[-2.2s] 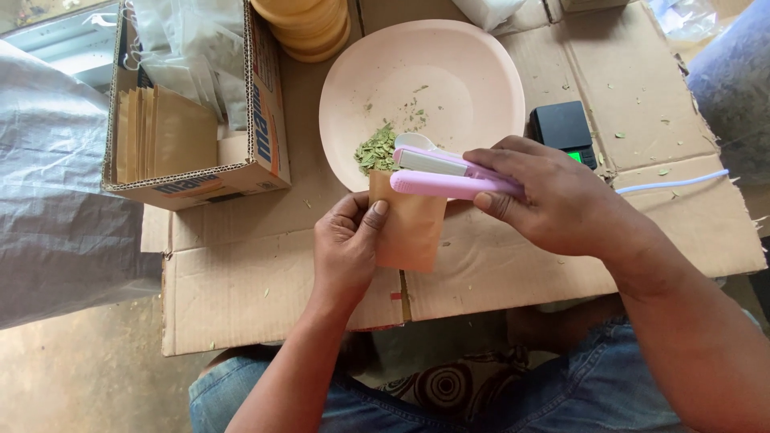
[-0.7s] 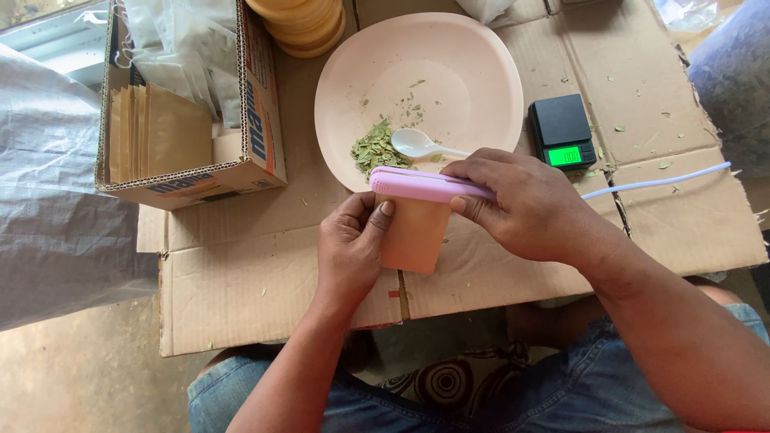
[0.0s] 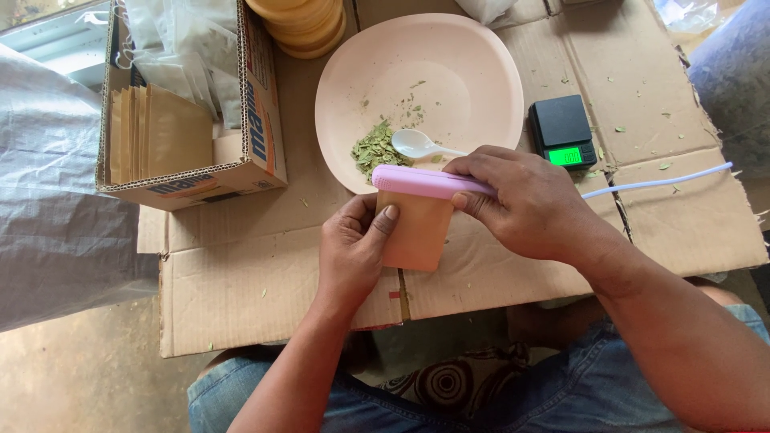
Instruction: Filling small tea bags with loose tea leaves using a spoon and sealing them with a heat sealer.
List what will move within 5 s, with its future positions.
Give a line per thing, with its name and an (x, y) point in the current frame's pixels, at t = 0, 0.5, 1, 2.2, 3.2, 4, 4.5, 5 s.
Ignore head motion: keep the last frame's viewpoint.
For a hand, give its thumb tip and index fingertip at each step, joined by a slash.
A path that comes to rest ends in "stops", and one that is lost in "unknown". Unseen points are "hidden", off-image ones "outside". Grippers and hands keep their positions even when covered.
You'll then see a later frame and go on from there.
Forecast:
left hand: (394, 207)/(400, 202) (409, 221)/(401, 200) (413, 226)/(401, 201) stops

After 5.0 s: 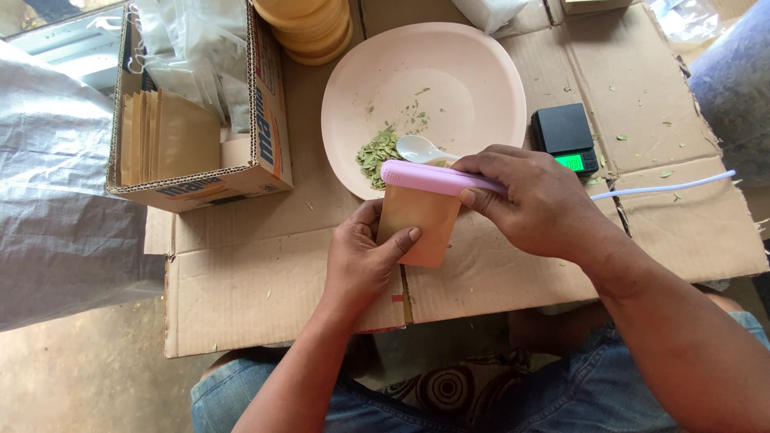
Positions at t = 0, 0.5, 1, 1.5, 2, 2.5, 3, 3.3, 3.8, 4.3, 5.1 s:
pink heat sealer: (469, 183) (469, 183) (468, 182) (469, 182) (468, 182) (467, 184) (497, 119) (626, 70) (616, 85) (630, 91) (630, 91)
brown paper pouch: (417, 220) (418, 220) (418, 220) (418, 219) (418, 219) (417, 220) (415, 214) (402, 206) (378, 190) (369, 192) (351, 194)
left hand: (416, 231)/(406, 206) (416, 230)/(407, 207) (417, 230)/(407, 207) (418, 230)/(406, 205) (418, 230)/(408, 207) (418, 231)/(408, 208) (413, 229)/(402, 203) (401, 222)/(389, 200) (383, 210)/(368, 191) (383, 202)/(363, 189) (301, 171)/(311, 149)
right hand: (461, 193)/(454, 169) (461, 192)/(455, 170) (461, 193)/(455, 170) (462, 192)/(454, 170) (461, 193)/(454, 170) (461, 194)/(454, 171) (506, 140)/(508, 101) (612, 83)/(636, 61) (575, 96)/(586, 74) (426, 202)/(420, 188) (446, 190)/(436, 168)

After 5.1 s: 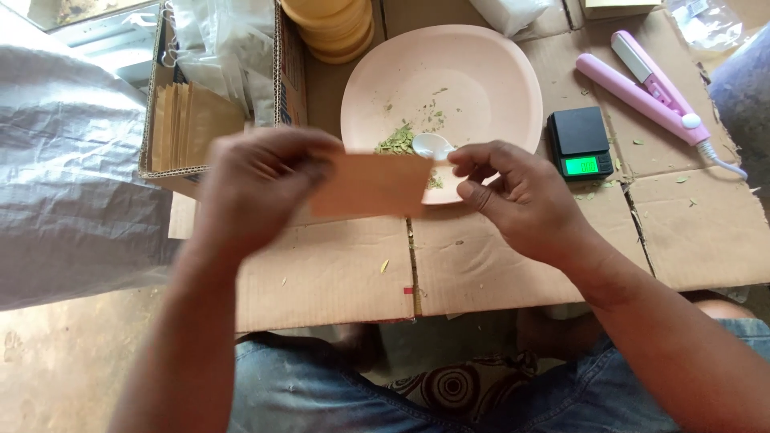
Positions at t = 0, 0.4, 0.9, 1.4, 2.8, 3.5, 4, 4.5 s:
brown paper pouch: (369, 184) (190, 94) (200, 104) (214, 121) (217, 118) (219, 113) stops
left hand: (323, 160)/(334, 139) (144, 108)/(135, 96) (152, 115)/(157, 89) (188, 135)/(190, 102) (199, 132)/(190, 134) (199, 135)/(199, 132) (199, 139)/(202, 132) (196, 142)/(198, 133)
right hand: (461, 184)/(452, 163) (463, 187)/(452, 168) (463, 190)/(451, 173) (462, 192)/(453, 178) (467, 198)/(458, 186) stops

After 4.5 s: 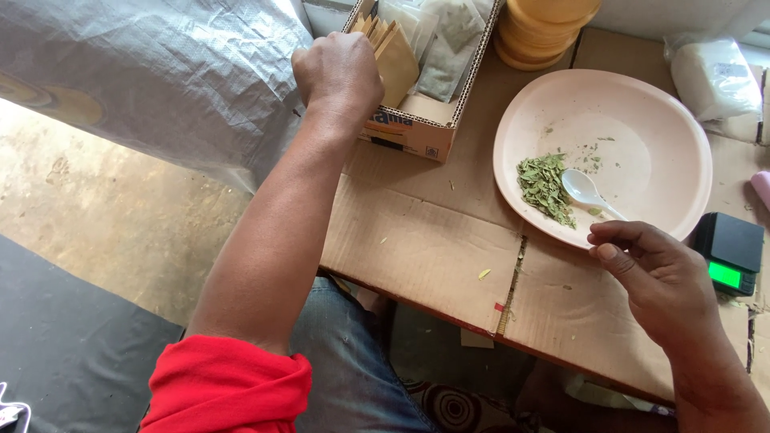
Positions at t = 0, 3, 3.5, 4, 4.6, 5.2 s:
brown paper pouch: (395, 65) (413, 80) stops
white tea bag: hidden hidden (542, 149) (596, 242) stops
right hand: (600, 248)/(596, 235) (594, 252)/(585, 238) (607, 255)/(606, 238) (604, 252)/(607, 236) (617, 236)/(620, 225) (627, 231)/(627, 225)

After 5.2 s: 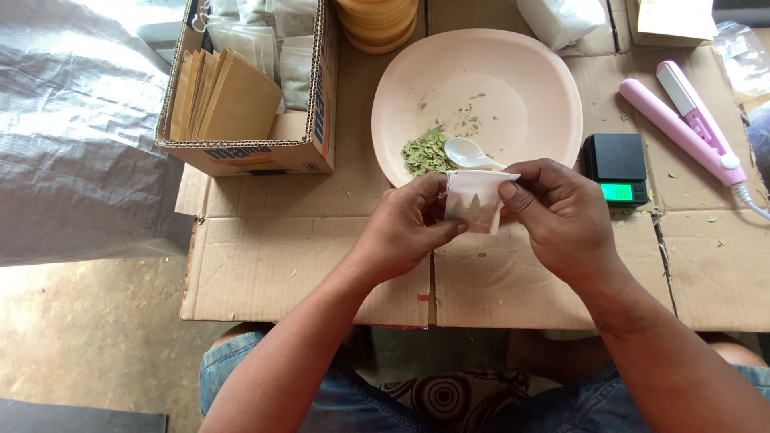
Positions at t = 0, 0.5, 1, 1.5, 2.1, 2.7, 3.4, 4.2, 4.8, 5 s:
white tea bag: (475, 201) (544, 154) (640, 126) (627, 136) (627, 138) (627, 138) (625, 138) (628, 99) (480, 175) (475, 183)
left hand: (468, 225)/(464, 192) (450, 209)/(448, 187) (430, 190)/(429, 178) (430, 192)/(430, 182) (425, 187)/(426, 175) (428, 190)/(427, 178) (429, 190)/(429, 180) (437, 183)/(439, 169) (479, 178)/(464, 153) (469, 170)/(463, 162)
right hand: (496, 184)/(497, 178) (577, 143)/(590, 126) (675, 106)/(682, 103) (661, 119)/(662, 116) (680, 115)/(685, 107) (686, 114)/(685, 108) (667, 117)/(671, 108) (650, 101)/(653, 80) (506, 167)/(507, 148) (500, 172)/(502, 154)

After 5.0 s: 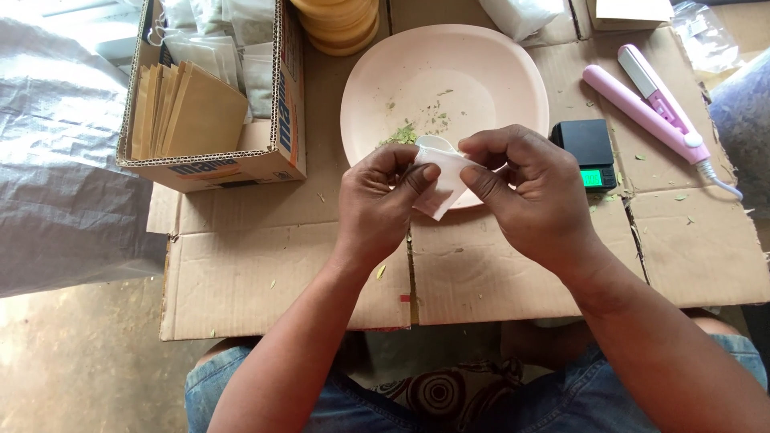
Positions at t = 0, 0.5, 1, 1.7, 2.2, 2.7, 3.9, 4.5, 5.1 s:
white tea bag: (442, 180) (442, 188) (435, 152) (373, 136) (379, 134) (382, 131) (391, 129) stops
left hand: (434, 168)/(429, 160) (436, 173)/(436, 172) (439, 193)/(416, 134) (362, 169)/(361, 127) (348, 139)/(373, 115) (351, 135)/(379, 110) (364, 123)/(385, 108) (372, 119)/(396, 104) (375, 123)/(400, 102)
right hand: (464, 168)/(465, 150) (454, 180)/(453, 165) (467, 139)/(465, 144) (474, 123)/(468, 116) (471, 122)/(468, 120) (469, 124)/(466, 120) (453, 130)/(449, 104) (434, 128)/(417, 102) (426, 136)/(413, 101)

